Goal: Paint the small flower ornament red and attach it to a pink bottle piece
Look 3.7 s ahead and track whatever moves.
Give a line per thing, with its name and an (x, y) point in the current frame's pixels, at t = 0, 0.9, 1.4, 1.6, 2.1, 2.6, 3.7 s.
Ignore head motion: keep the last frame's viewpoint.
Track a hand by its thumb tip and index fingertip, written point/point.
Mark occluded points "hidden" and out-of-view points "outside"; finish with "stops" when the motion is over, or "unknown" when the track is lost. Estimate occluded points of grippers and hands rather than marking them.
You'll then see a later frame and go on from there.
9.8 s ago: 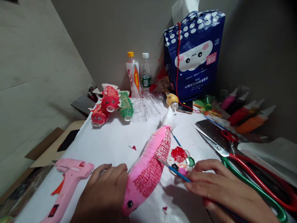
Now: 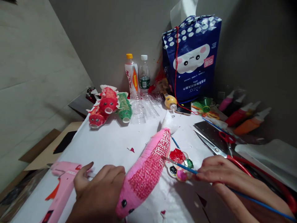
blue paintbrush: (223, 185) (241, 182) (243, 188) (218, 189) (213, 189) (201, 191) (210, 206)
pink bottle fish: hidden hidden (145, 168) (145, 168) (145, 167) (145, 167) (142, 161)
right hand: (212, 183)/(198, 182) (215, 180)/(212, 185) (224, 181)/(219, 191) (223, 199)/(210, 195) (208, 189)/(195, 189) (206, 201)/(194, 198) (206, 213)/(193, 211)

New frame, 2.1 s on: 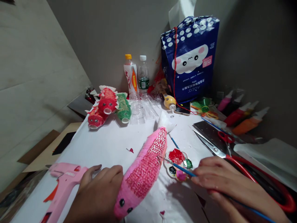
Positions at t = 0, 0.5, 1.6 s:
blue paintbrush: (211, 188) (200, 191) (208, 205)
pink bottle fish: (144, 168) (144, 168) (141, 162)
left hand: (116, 203)/(125, 190) (118, 204)/(125, 191) (122, 185)/(123, 190)
right hand: (206, 189)/(194, 188) (204, 200)/(192, 198) (204, 212)/(192, 211)

